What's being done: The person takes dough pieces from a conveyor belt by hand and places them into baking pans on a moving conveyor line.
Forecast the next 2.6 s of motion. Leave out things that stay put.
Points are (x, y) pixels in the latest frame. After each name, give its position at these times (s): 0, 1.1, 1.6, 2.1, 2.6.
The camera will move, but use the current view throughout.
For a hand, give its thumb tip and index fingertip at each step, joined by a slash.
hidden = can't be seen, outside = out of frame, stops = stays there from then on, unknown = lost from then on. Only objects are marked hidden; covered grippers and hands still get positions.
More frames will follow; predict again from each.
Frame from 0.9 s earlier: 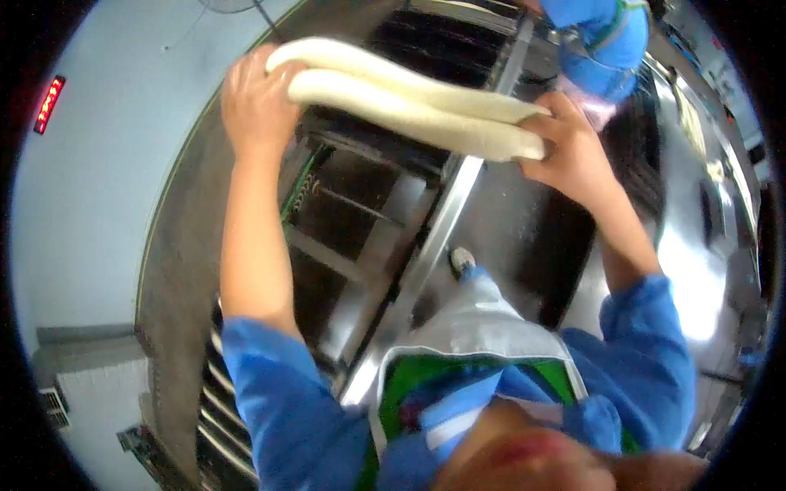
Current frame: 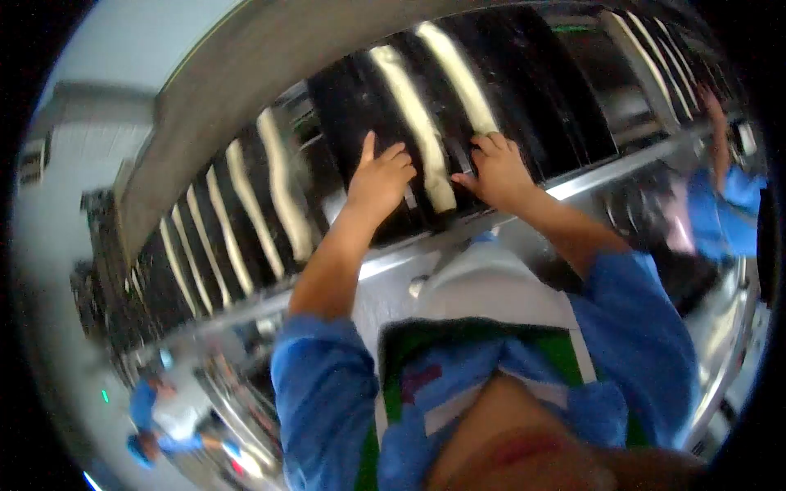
left hand: (399, 176)/(410, 171) (277, 420)/(271, 416) (279, 452)/(275, 454) (259, 458)/(253, 456) (256, 458)/(249, 456)
right hand: (458, 177)/(475, 150) (198, 358)/(194, 357) (224, 423)/(222, 424) (234, 441)/(233, 442) (242, 442)/(241, 443)

